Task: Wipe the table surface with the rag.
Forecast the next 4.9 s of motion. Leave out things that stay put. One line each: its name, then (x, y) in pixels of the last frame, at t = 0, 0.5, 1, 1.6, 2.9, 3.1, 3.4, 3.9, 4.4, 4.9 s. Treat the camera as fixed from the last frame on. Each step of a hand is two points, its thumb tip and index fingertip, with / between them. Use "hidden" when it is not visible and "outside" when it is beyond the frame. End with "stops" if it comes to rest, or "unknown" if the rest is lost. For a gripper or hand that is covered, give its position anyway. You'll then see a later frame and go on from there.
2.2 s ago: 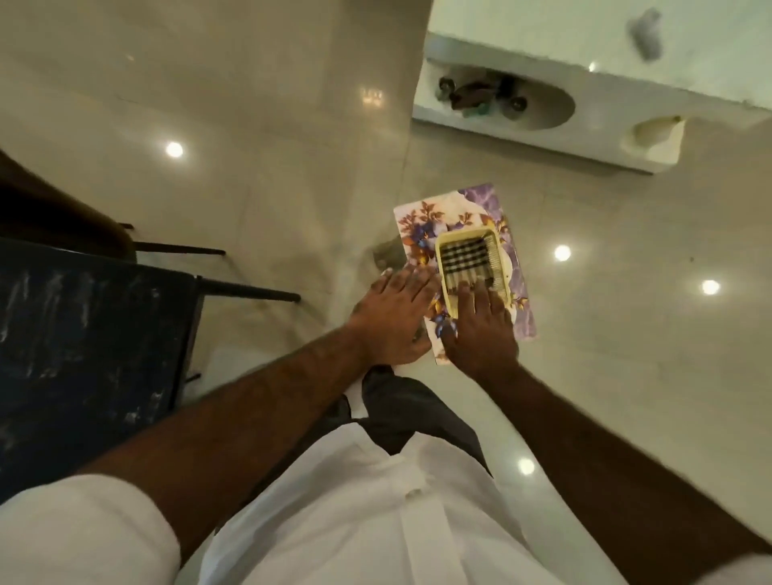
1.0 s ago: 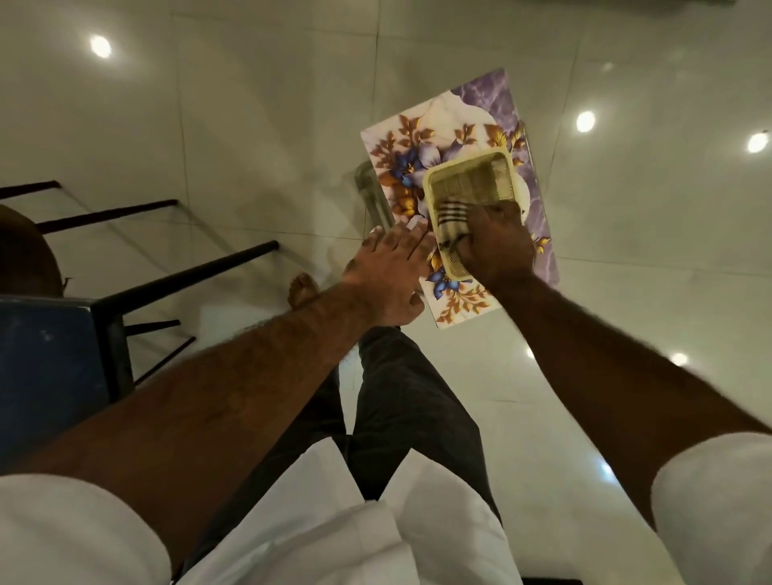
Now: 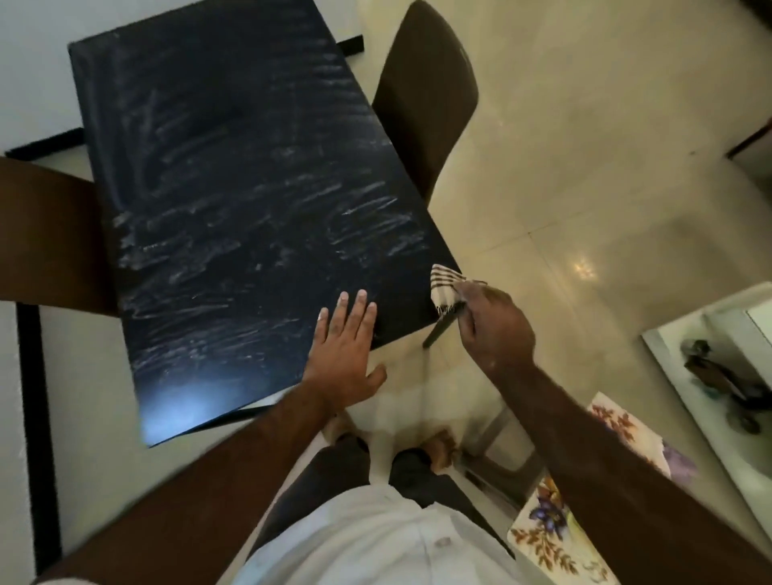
checkered rag: (451, 289) (434, 284) (436, 284) (426, 278) (353, 296) (313, 339) (358, 308) (325, 338) (269, 345) (275, 348)
left hand: (386, 362)/(369, 300) (339, 340)/(328, 297) (344, 338)/(331, 293) (323, 343)/(300, 298) (289, 370)/(269, 311) (282, 374)/(268, 312) (279, 378)/(268, 312) (257, 388)/(248, 314) (257, 384)/(242, 313) (311, 353)/(293, 318)
right hand: (464, 312)/(462, 284) (402, 299)/(425, 264) (406, 308)/(420, 269) (398, 300)/(411, 263) (329, 317)/(343, 277) (294, 367)/(296, 326) (337, 329)/(348, 291) (311, 365)/(310, 323) (248, 373)/(255, 335) (331, 324)/(337, 286)

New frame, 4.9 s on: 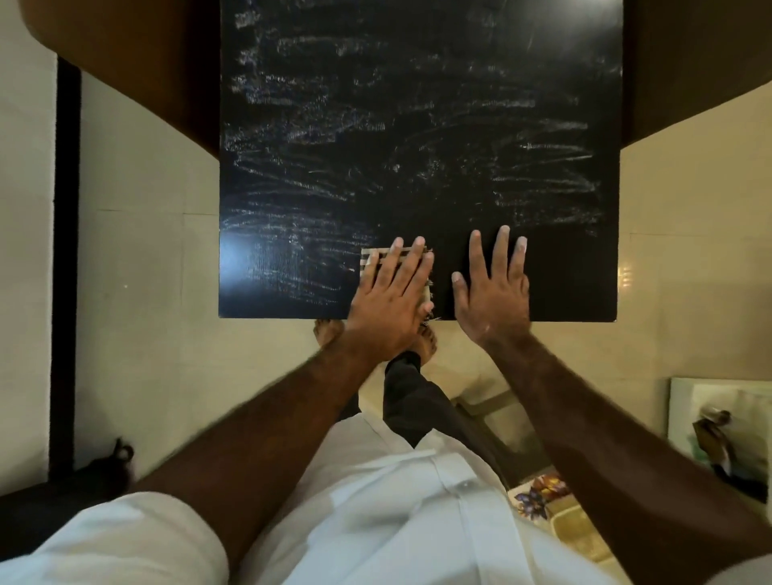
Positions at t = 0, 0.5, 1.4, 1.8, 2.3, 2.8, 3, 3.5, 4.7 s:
checkered rag: (396, 279) (384, 257) (268, 270) (295, 259) (259, 214) (259, 239) (329, 250) (324, 237) (443, 215)
left hand: (430, 301)/(424, 252) (415, 279)/(404, 228) (298, 285)/(290, 238) (322, 284)/(324, 234) (294, 229)/(282, 178) (297, 253)/(281, 203) (358, 275)/(356, 222) (352, 260)/(352, 209) (369, 279)/(353, 213)
right hand: (458, 276)/(482, 235) (429, 271)/(461, 230) (413, 267)/(455, 230) (399, 265)/(448, 234) (397, 265)/(447, 235) (398, 265)/(448, 234) (398, 265)/(448, 234) (399, 262)/(449, 233) (396, 234)/(428, 196)

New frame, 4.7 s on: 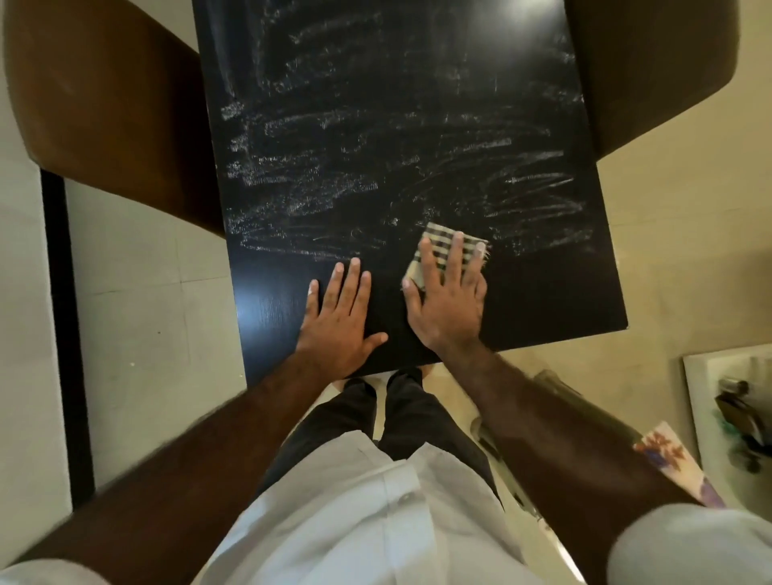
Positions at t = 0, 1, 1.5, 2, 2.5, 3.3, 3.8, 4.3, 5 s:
checkered rag: (448, 259) (543, 268) (558, 281) (547, 263) (534, 233) (470, 248) (420, 236) (415, 243) (346, 235)
left hand: (388, 332)/(361, 271) (453, 327)/(421, 253) (458, 327)/(422, 252) (458, 330)/(421, 254) (458, 328)/(421, 254) (439, 322)/(403, 254) (362, 329)/(308, 265) (336, 342)/(306, 264) (301, 336)/(267, 260)
right hand: (406, 284)/(429, 243) (505, 290)/(527, 250) (522, 306)/(542, 265) (508, 288)/(528, 245) (493, 257)/(519, 215) (438, 282)/(448, 236) (386, 267)/(403, 222) (376, 260)/(407, 224) (309, 257)/(335, 218)

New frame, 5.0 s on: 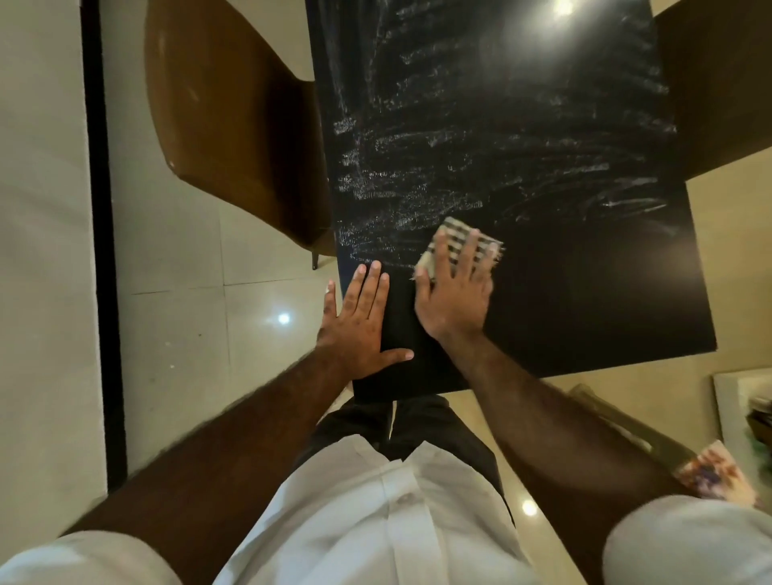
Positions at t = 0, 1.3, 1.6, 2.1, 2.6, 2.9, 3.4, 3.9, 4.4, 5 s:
checkered rag: (458, 252) (391, 243) (355, 259) (366, 268) (399, 263) (430, 292) (485, 254) (438, 257) (430, 227) (451, 230)
left hand: (414, 349)/(379, 274) (426, 264)/(413, 218) (388, 277)/(371, 233) (398, 290)/(386, 245) (435, 284)/(419, 239) (437, 293)/(420, 247) (401, 297)/(376, 244) (419, 308)/(385, 235) (418, 310)/(384, 230) (420, 308)/(383, 227)
right hand: (421, 272)/(447, 235) (470, 277)/(503, 244) (470, 277)/(503, 243) (470, 278)/(503, 244) (470, 278)/(503, 244) (465, 277)/(497, 241) (464, 285)/(478, 238) (422, 294)/(416, 248) (405, 260)/(411, 214) (427, 262)/(433, 214)

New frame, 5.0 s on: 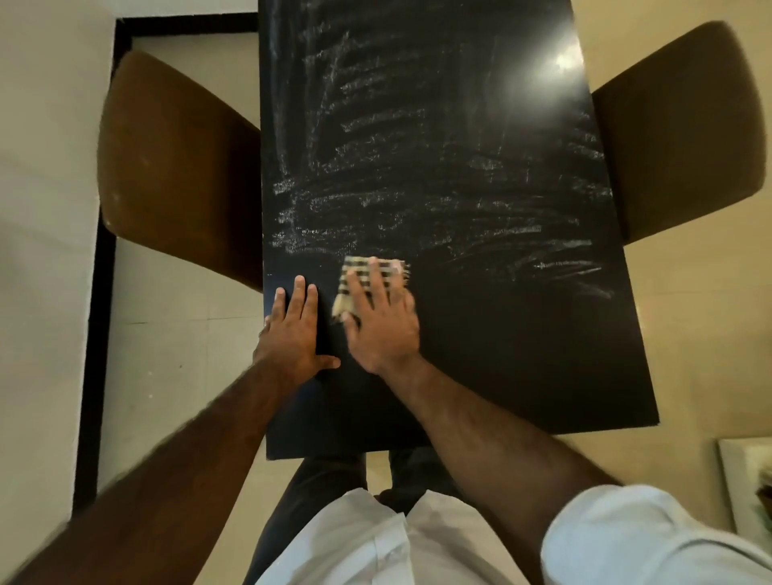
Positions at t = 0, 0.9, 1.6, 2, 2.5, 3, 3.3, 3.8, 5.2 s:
checkered rag: (372, 287) (527, 314) (604, 315) (545, 297) (525, 281) (561, 299) (417, 282) (463, 298) (299, 275)
left hand: (338, 363)/(306, 282) (429, 386)/(421, 288) (433, 381)/(423, 283) (434, 383)/(424, 284) (434, 383)/(423, 284) (397, 367)/(363, 282) (387, 366)/(359, 283) (329, 368)/(305, 285) (338, 307)/(312, 248)
right hand: (345, 317)/(354, 272) (492, 332)/(522, 293) (564, 320)/(606, 295) (508, 316)/(535, 279) (487, 298)/(519, 264) (522, 308)/(562, 281) (386, 310)/(406, 268) (424, 310)/(462, 279) (380, 304)/(418, 273)

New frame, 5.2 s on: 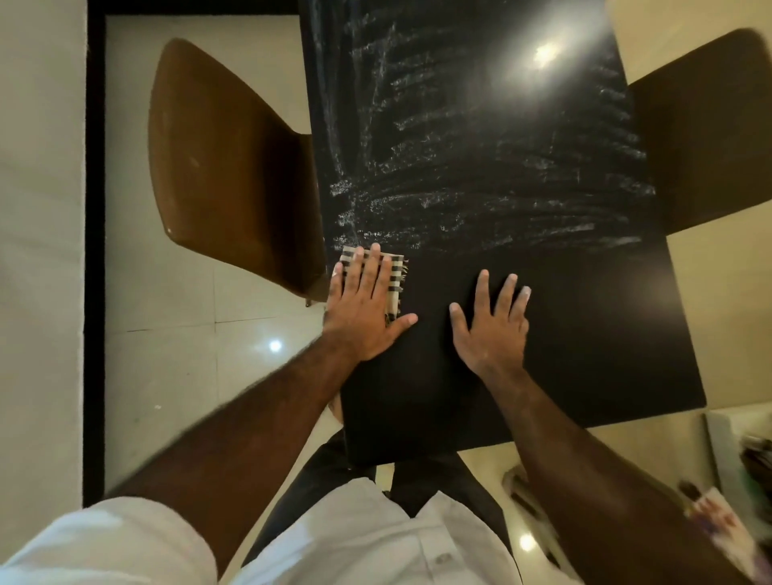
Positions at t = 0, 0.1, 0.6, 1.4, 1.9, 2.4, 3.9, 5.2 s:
checkered rag: (373, 281) (369, 288) (387, 276) (371, 301) (403, 284) (418, 297) (512, 297) (598, 266)
left hand: (417, 312)/(383, 253) (411, 317)/(378, 262) (433, 301)/(395, 250) (409, 332)/(377, 278) (451, 304)/(407, 258) (376, 311)/(354, 269) (463, 349)/(394, 257) (557, 305)/(522, 242)
right hand: (454, 307)/(488, 274) (457, 309)/(492, 275) (450, 313)/(492, 276) (451, 313)/(493, 275) (453, 317)/(492, 277) (386, 331)/(395, 281) (477, 324)/(495, 279) (563, 286)/(584, 248)

